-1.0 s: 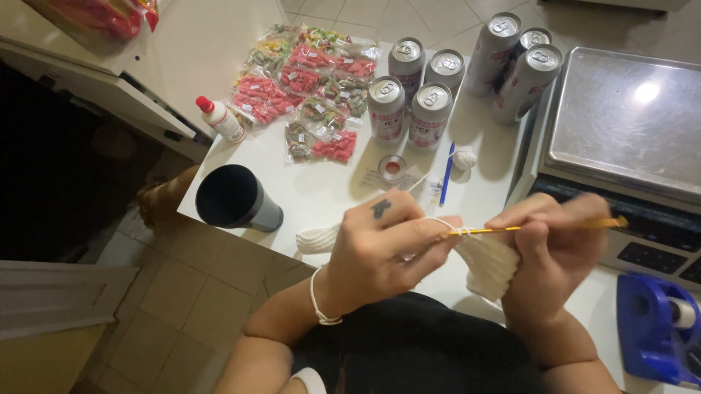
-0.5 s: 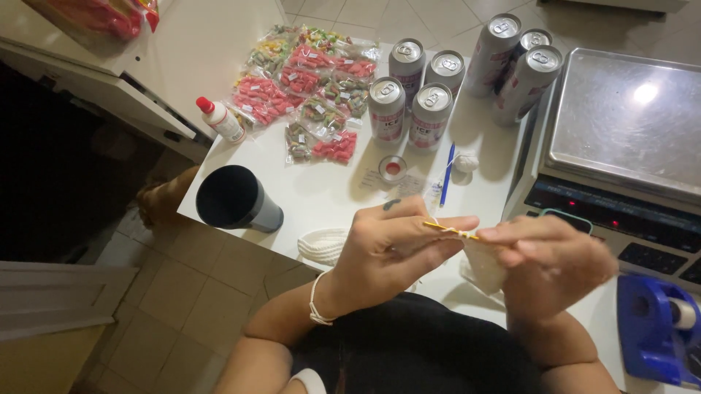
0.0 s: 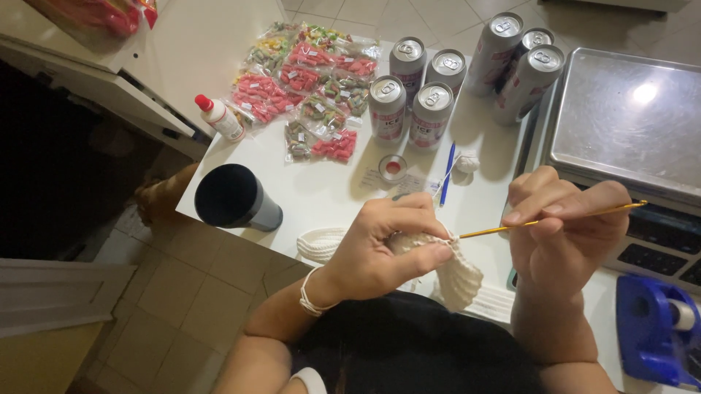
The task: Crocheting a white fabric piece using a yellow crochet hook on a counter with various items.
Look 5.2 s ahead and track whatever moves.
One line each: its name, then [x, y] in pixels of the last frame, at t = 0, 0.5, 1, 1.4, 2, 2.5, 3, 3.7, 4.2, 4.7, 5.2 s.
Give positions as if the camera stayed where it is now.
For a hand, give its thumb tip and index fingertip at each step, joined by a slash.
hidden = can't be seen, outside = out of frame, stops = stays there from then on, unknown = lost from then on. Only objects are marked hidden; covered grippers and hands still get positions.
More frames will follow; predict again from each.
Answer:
yellow crochet hook: [548, 221] [514, 204] [533, 216] [559, 232] [484, 283] [570, 241] [543, 220] [496, 254] [562, 240] [522, 218] [505, 233]
white crocheted fabric piece: [452, 274] [450, 266] [476, 259] [484, 262] [462, 254] [497, 275] [498, 287] [489, 279] [473, 298] [462, 301] [470, 282]
left hand: [449, 249]/[453, 246] [450, 246]/[451, 236] [452, 233]/[446, 219] [459, 233]/[436, 223] [461, 238]/[439, 233] [464, 259]/[463, 238] [462, 262]/[470, 245] [462, 254]/[471, 219] [458, 271]/[460, 262] [456, 274]/[455, 271] [458, 252]/[460, 233]
right hand: [548, 227]/[555, 216] [519, 197]/[523, 200] [523, 215]/[526, 214] [543, 225]/[557, 227] [471, 268]/[483, 271] [570, 237]/[571, 232] [553, 213]/[546, 220] [507, 261]/[508, 264] [553, 250]/[558, 239] [527, 210]/[530, 215] [499, 237]/[485, 229]

